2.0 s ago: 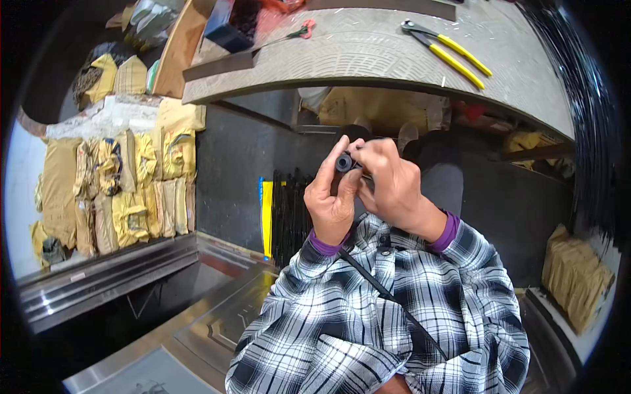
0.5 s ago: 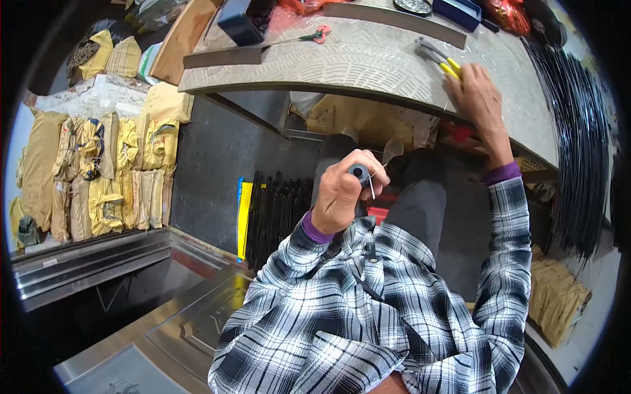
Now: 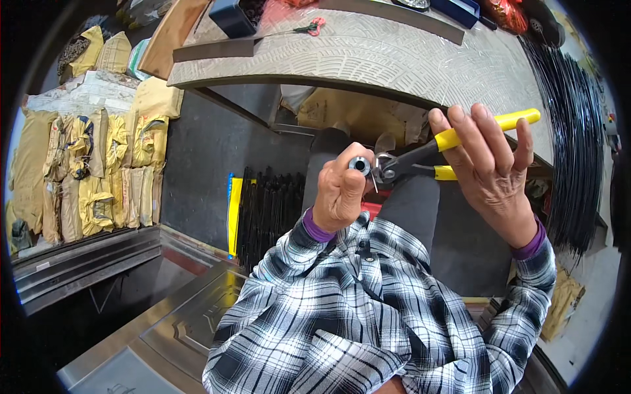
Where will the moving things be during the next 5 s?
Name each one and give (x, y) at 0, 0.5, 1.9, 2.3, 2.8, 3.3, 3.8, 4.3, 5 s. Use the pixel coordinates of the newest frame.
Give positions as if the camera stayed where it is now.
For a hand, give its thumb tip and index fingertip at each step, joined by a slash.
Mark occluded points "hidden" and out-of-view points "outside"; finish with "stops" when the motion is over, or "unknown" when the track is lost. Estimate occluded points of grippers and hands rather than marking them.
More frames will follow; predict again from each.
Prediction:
yellow-handled end-cutting pliers: (439, 158) (432, 223) (425, 229) (417, 196) (449, 48) outside (451, 59) (475, 182) (413, 182)
black umbrella rib assembly with plastic runner: (360, 167) (373, 217) (377, 217) (373, 192) (364, 162) (349, 142) (352, 130) (398, 201) (349, 181)
left hand: (355, 178)/(372, 167) (383, 260)/(403, 184) (385, 266)/(411, 212) (403, 226)/(396, 176) (362, 166)/(381, 145) (345, 141)/(370, 134) (343, 123)/(377, 122) (393, 209)/(412, 194) (336, 193)/(370, 171)
right hand: (458, 136)/(433, 115) (456, 257)/(450, 228) (447, 261)/(446, 216) (437, 210)/(432, 190) (431, 64)/(431, 66) outside (403, 84)/(411, 82) (407, 222)/(413, 198) (400, 176)/(397, 169)

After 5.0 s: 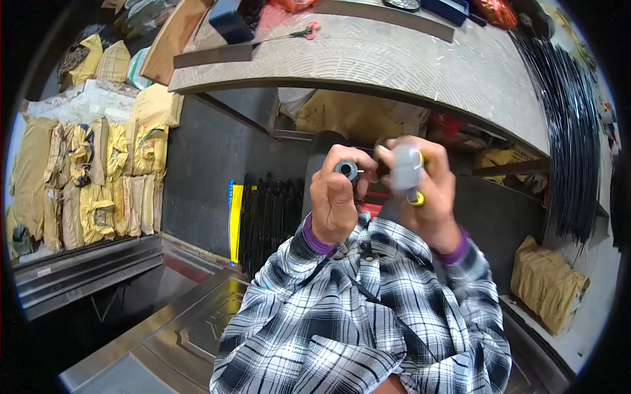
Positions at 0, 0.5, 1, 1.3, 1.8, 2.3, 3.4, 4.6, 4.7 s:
yellow-handled end-cutting pliers: (410, 175) (410, 174) (405, 186) (423, 203) (431, 202) (457, 55) (473, 72) stops
black umbrella rib assembly with plastic runner: (346, 171) (351, 176) (342, 187) (351, 185) (372, 190) (148, 243) hidden hidden hidden
left hand: (333, 181)/(366, 163) (341, 185)/(370, 168) (334, 201)/(360, 160) (334, 192)/(379, 170) (369, 200)/(393, 177) (91, 327)/(76, 273) (307, 165)/(297, 149) (319, 170)/(317, 161) (319, 171)/(318, 162)
right hand: (396, 167)/(393, 161) (432, 176)/(411, 144) (433, 194)/(427, 178) (441, 233)/(420, 215) (452, 229)/(433, 216) (470, 67)/(468, 53) (559, 118)/(558, 121) unknown

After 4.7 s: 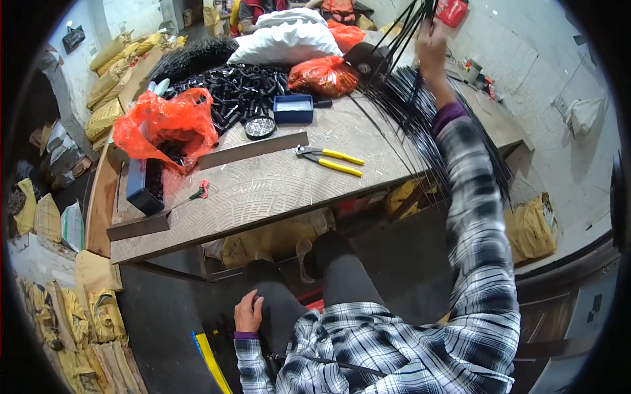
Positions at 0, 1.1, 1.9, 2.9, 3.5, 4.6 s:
bunch of black umbrella ribs: (422, 30) (322, 168) (333, 186) (307, 180) (292, 167) (281, 221)
left hand: (260, 297)/(256, 291) (315, 216)/(315, 209) (334, 172)/(335, 154) (316, 164)/(319, 146) (297, 163)/(306, 147) (267, 202)/(264, 172)
right hand: (424, 26)/(423, 32) (340, 179)/(330, 194) (343, 210)/(331, 207) (400, 150)/(404, 150) (316, 155)/(322, 153) (316, 254)/(297, 254)

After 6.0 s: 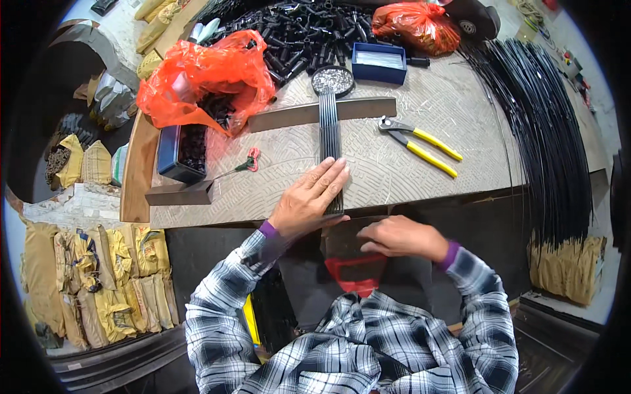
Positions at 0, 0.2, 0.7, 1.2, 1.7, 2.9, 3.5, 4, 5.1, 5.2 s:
bunch of black umbrella ribs: (332, 182) (330, 181) (335, 180) (335, 176) (330, 182) hidden (331, 182) (333, 195) stops
thin silver wire: hidden hidden hidden hidden (345, 93) (342, 92) (335, 92) (330, 101) hidden hidden
left hand: (344, 216)/(345, 170) (345, 218)/(344, 168) (336, 206)/(350, 166) (324, 196)/(342, 161) (318, 193)/(339, 163) unknown
right hand: (366, 244)/(360, 230) (368, 121)/(362, 116) (382, 60)/(381, 59) (357, 84)/(353, 81) (364, 93)/(352, 90) (357, 92)/(343, 90) (353, 92)/(354, 90) (387, 57)/(385, 55) (367, 94)/(359, 92) (368, 95)/(359, 93)

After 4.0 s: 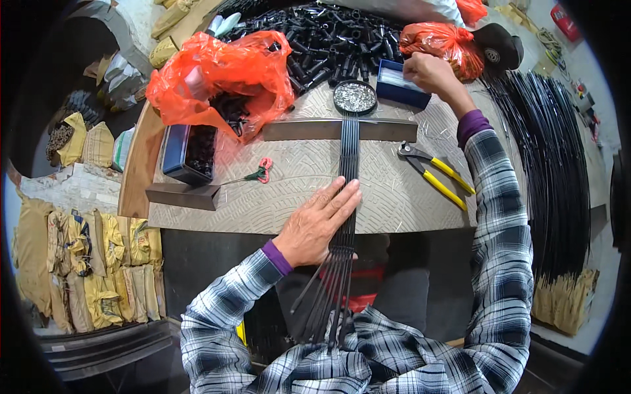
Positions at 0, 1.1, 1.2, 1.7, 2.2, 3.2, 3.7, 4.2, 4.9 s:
bunch of black umbrella ribs: (345, 217) (346, 216) (346, 216) (346, 216) hidden hidden hidden hidden (351, 204)
thin silver wire: hidden (364, 118) (365, 119) (363, 119) (364, 119) (363, 120) (356, 117) (349, 118) hidden
right hand: (412, 77)/(410, 75) (390, 115)/(382, 111) (391, 116)/(381, 112) (390, 115)/(380, 113) (387, 114)/(380, 112) (386, 114)/(378, 112) (377, 112)/(370, 110) (371, 114)/(364, 109) (407, 77)/(407, 72)

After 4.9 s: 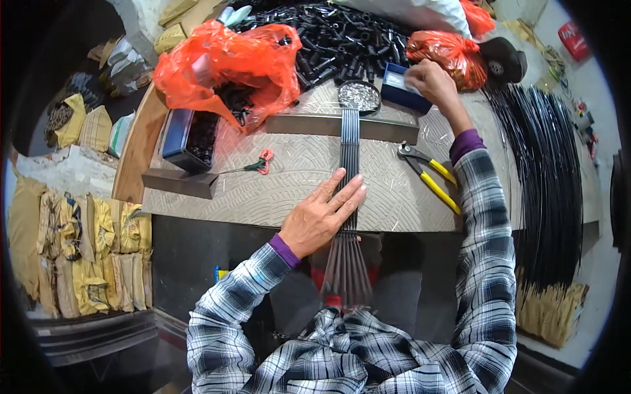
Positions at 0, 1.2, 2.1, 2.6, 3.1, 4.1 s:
bunch of black umbrella ribs: (348, 202) (349, 265) (352, 261) (351, 241) (389, 301) (361, 300)
thin silver wire: hidden (392, 234) (385, 262) (362, 341) hidden hidden
left hand: (354, 230)/(360, 188) (374, 249)/(390, 220) (377, 266)/(393, 227) (349, 221)/(374, 200) (354, 272)/(332, 257) (354, 326)/(348, 302)
right hand: (410, 82)/(411, 78) (417, 243)/(405, 239) (421, 264)/(417, 264) (399, 335)/(390, 340) (503, 382)/(504, 370) (352, 316)/(345, 310)

